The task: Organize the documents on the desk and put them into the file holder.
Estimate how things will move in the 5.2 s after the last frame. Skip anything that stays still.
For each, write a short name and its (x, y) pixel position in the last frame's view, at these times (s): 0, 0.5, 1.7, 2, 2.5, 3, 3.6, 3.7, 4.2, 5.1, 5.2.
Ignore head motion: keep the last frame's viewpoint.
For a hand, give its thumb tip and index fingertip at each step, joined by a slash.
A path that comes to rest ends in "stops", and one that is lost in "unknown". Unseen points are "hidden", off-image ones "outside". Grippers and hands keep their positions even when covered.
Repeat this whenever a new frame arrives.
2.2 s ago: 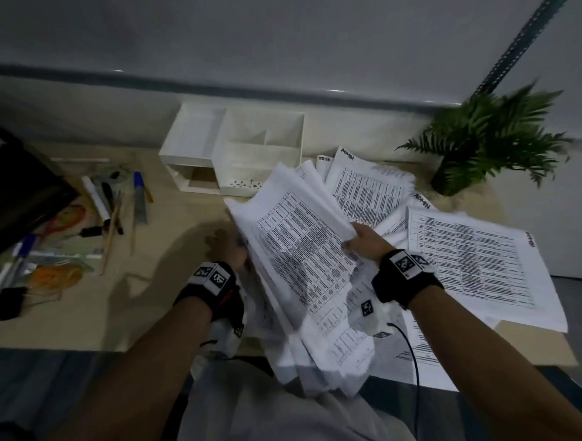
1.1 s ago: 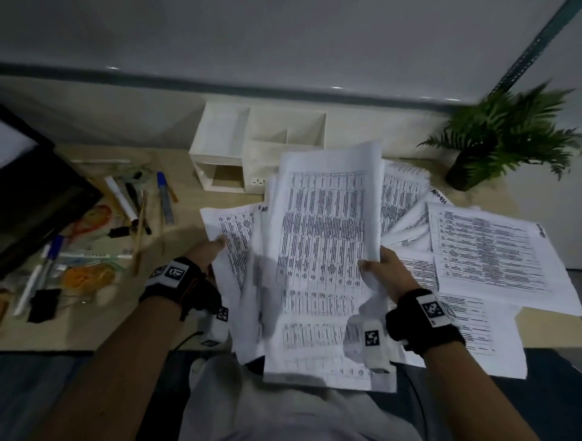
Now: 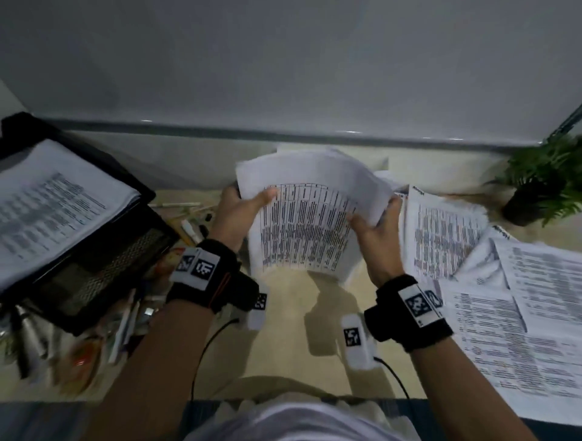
stack of printed sheets: (307, 214) (312, 218) (236, 275) (149, 292) (100, 260) (93, 260) hidden hidden hidden hidden hidden
printed sheets headed ADMIN: (496, 291) (496, 291) (496, 291) (496, 291) (496, 291) (496, 291) (496, 291) (496, 291) (476, 293) (449, 284) (429, 277)
left hand: (282, 190)/(275, 184) (279, 225)/(273, 215) (207, 276)/(203, 275) (123, 300)/(117, 315) (82, 294)/(86, 292) (160, 267)/(145, 271) (417, 243)/(420, 251) (442, 266)/(445, 272) (491, 310)/(476, 284) (422, 249)/(391, 234) (413, 254)/(395, 247)
right hand: (347, 217)/(374, 191) (368, 214)/(376, 185) (294, 276)/(287, 266) (222, 270)/(223, 270) (162, 237)/(156, 236) (205, 230)/(198, 233) (508, 281)/(516, 280) (501, 294)/(534, 285) (550, 280)/(555, 284) (514, 286)/(557, 298) (491, 269)/(526, 278)

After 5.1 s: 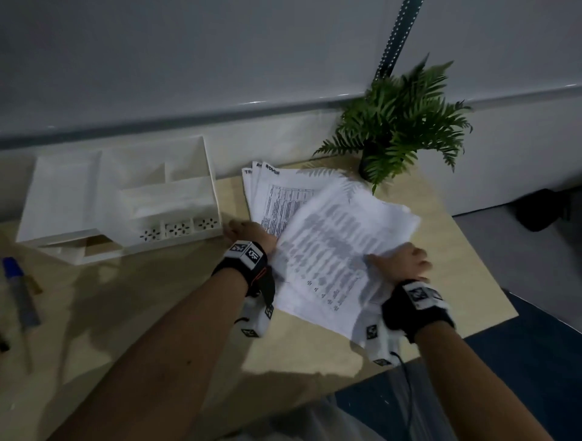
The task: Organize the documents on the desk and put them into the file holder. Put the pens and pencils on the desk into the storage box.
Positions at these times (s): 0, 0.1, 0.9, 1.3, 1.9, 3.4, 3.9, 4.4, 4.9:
printed sheets headed ADMIN: (332, 250) (313, 248) (259, 241) (268, 277) (179, 266) outside outside outside outside
left hand: (272, 237)/(241, 225) (264, 245)/(250, 239) (208, 239)/(199, 234) (241, 287)/(217, 285) (101, 255)/(86, 223) unknown
right hand: (363, 257)/(404, 257) (340, 245)/(376, 243) (327, 240)/(318, 255) (315, 284)/(301, 254) (244, 252)/(242, 222) outside outside outside outside

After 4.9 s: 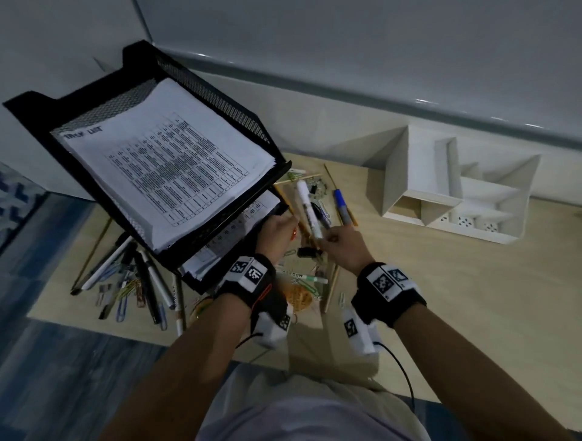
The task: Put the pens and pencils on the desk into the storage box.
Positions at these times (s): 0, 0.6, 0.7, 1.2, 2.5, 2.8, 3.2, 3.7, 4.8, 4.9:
white marker: (309, 210) (276, 229) (285, 230) (302, 212) (479, 132) (478, 137) (477, 144) (476, 155) stops
black pen: (321, 216) (321, 216) (320, 202) (308, 187) hidden hidden hidden (461, 145) stops
grey marker with blue cap: (342, 207) (342, 207) (342, 207) (346, 206) (479, 152) (472, 159) (468, 154) stops
thin wooden paintbrush: (344, 251) (344, 251) (344, 251) (344, 251) (344, 251) (344, 251) (344, 251) (344, 251) (296, 211) (309, 216)
wide wooden paintbrush: (332, 286) (332, 286) (332, 286) (332, 286) (332, 286) (332, 286) (332, 286) (332, 286) (344, 259) (346, 234)
left hand: (297, 219)/(302, 227) (287, 205)/(295, 214) (299, 208)/(299, 212) (319, 196)/(317, 203) (482, 142)/(463, 147) (477, 150)/(484, 145) (407, 128)/(416, 129) (307, 215)/(316, 218) (308, 223)/(309, 224) (319, 227)/(329, 231)
right hand: (315, 238)/(328, 254) (328, 226)/(333, 227) (324, 225)/(330, 230) (347, 213)/(354, 221) (477, 167)/(474, 171) (477, 174)/(473, 173) (458, 140)/(446, 130) (362, 248)/(362, 247) (333, 246)/(346, 257) (342, 224)/(346, 230)

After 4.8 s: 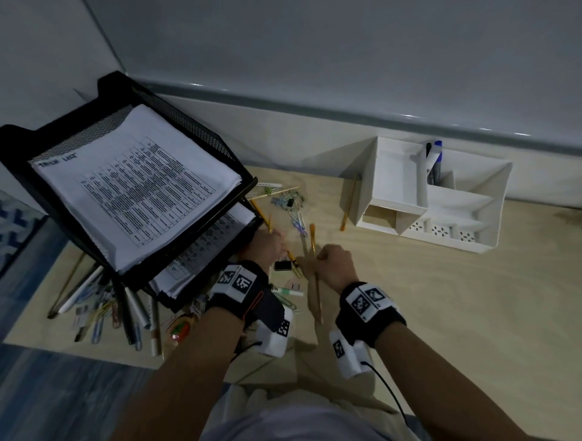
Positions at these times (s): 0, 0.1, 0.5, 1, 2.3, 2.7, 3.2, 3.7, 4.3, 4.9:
thin wooden paintbrush: (272, 225) (285, 228) (273, 204) (301, 206) (269, 213) (320, 194) (493, 129) (497, 158) (494, 159) (487, 170)
wide wooden paintbrush: (316, 271) (315, 246) (274, 195) (304, 198) (271, 206) (323, 185) (510, 119) (504, 150) (504, 149) (498, 165)
slim wooden paintbrush: (348, 206) (348, 206) (348, 206) (327, 213) (269, 206) (326, 190) (508, 123) (504, 153) (499, 155) (496, 170)
small gold-tipped paintbrush: (274, 193) (274, 193) (274, 193) (274, 193) hidden (348, 232) (574, 174) (544, 151) (506, 174) (501, 181)
left hand: (281, 236)/(284, 236) (291, 240)/(302, 243) (280, 214)/(277, 224) (303, 216)/(308, 218) (275, 217)/(274, 219) (327, 199)/(328, 213) (487, 139)/(476, 154) (510, 160)/(504, 165) (499, 164)/(494, 164) (489, 160)/(496, 159)
right hand: (306, 258)/(318, 268) (313, 236)/(316, 241) (327, 210)/(333, 206) (341, 238)/(338, 233) (317, 233)/(318, 223) (351, 267)/(357, 264) (523, 185)/(511, 191) (503, 168)/(498, 171) (523, 144)/(515, 137) (542, 153)/(530, 154)

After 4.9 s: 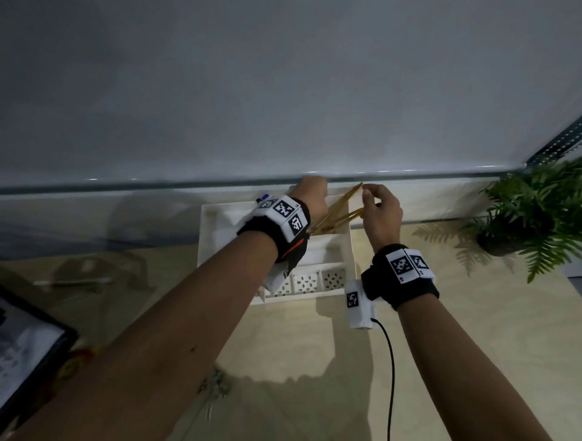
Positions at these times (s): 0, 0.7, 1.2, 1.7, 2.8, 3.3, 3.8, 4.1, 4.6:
yellow pencil: (150, 385) (150, 385) (150, 385) (125, 365) (84, 348) (268, 193) (274, 205) (278, 205) (272, 211)
slim white pen: (73, 283) (73, 283) (96, 301) outside (26, 356) (241, 171) (277, 211) (274, 214) (263, 216)
white and green pen: (113, 426) (113, 426) (113, 426) (113, 426) (127, 402) (306, 208) (286, 218) hidden hidden
left hand: (322, 206)/(326, 205) (44, 353)/(50, 359) (32, 359)/(44, 359) (14, 370)/outside (39, 333)/(69, 358) (266, 183)/(261, 194) (289, 230)/(273, 219) (267, 215)/(263, 214) (237, 220)/(227, 213)
right hand: (368, 190)/(362, 190) (87, 275)/(95, 276) (118, 303)/(132, 293) (118, 409)/(123, 419) (131, 411)/(135, 405) (316, 180)/(315, 191) (284, 233)/(288, 227) (273, 235)/(282, 234) (278, 225)/(291, 207)

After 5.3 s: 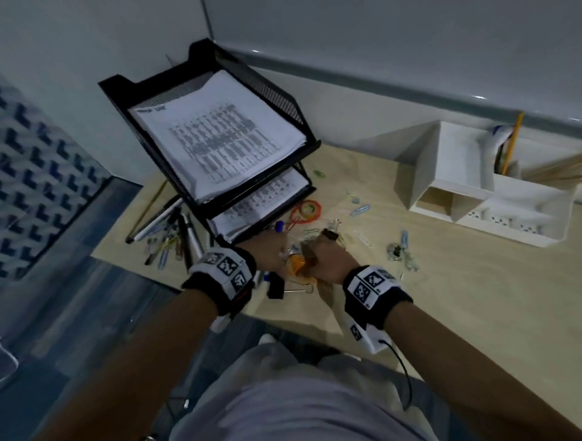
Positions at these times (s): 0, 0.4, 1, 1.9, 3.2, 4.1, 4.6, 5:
orange correction tape dispenser: (297, 265) (305, 252) (486, 120) (494, 134) (463, 139) stops
large black binder clip: (276, 286) (285, 275) (387, 179) (549, 157) (496, 193) stops
small black binder clip: (330, 235) (330, 235) (330, 235) (330, 235) (330, 235) (434, 230) (540, 198) (543, 184)
blue-capped marker and white pen bunch: (278, 228) (278, 228) hidden hidden (278, 235) (399, 181) (506, 126) (542, 120)
left hand: (288, 274)/(285, 256) (278, 287)/(297, 255) (393, 170)/(387, 170) (492, 134)/(484, 126) (276, 226)/(271, 239) (408, 173)/(398, 185) (523, 116)/(518, 122) (559, 118)/(551, 120)
right hand: (300, 274)/(309, 261) (309, 268)/(317, 248) (473, 135)/(486, 124) outside/(577, 139) (338, 216)/(331, 209) (431, 237)/(422, 227) (541, 197)/(535, 198) (534, 154)/(528, 162)

